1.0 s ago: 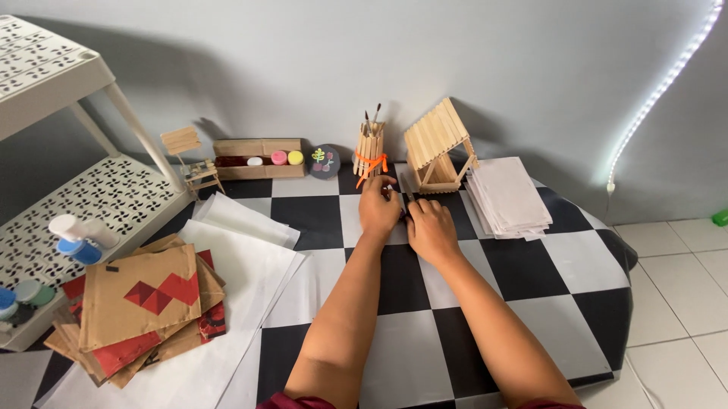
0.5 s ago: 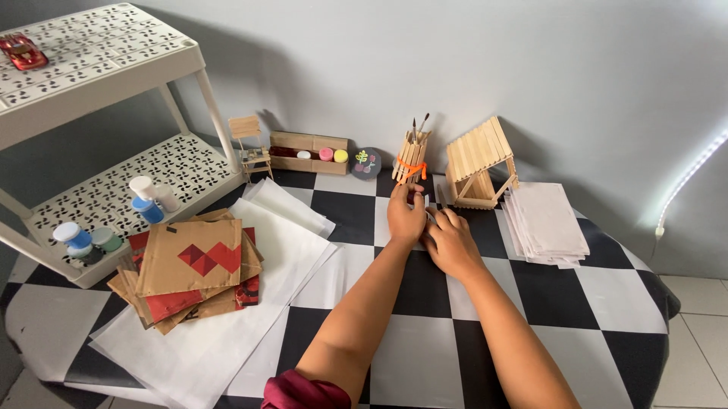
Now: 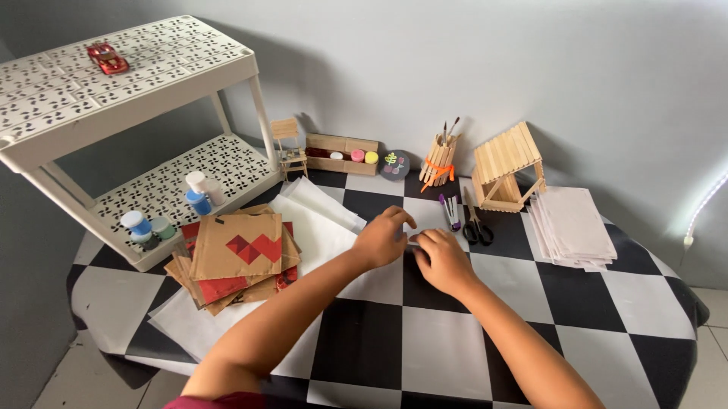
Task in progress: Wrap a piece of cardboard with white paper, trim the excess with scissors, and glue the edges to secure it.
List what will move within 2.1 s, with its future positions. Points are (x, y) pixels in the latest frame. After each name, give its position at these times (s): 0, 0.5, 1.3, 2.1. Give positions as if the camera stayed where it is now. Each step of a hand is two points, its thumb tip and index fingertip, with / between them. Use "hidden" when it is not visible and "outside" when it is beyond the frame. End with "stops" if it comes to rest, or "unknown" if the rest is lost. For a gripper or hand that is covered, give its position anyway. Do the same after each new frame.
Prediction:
large white paper sheet: (309, 259) (309, 259) (341, 309) (423, 261)
left hand: (403, 237)/(412, 227) (335, 268)/(332, 259) (352, 287)/(351, 271) (345, 286)/(348, 270)
right hand: (415, 250)/(412, 245) (380, 252)/(381, 248) (373, 241)/(373, 244) (488, 203)/(476, 197)

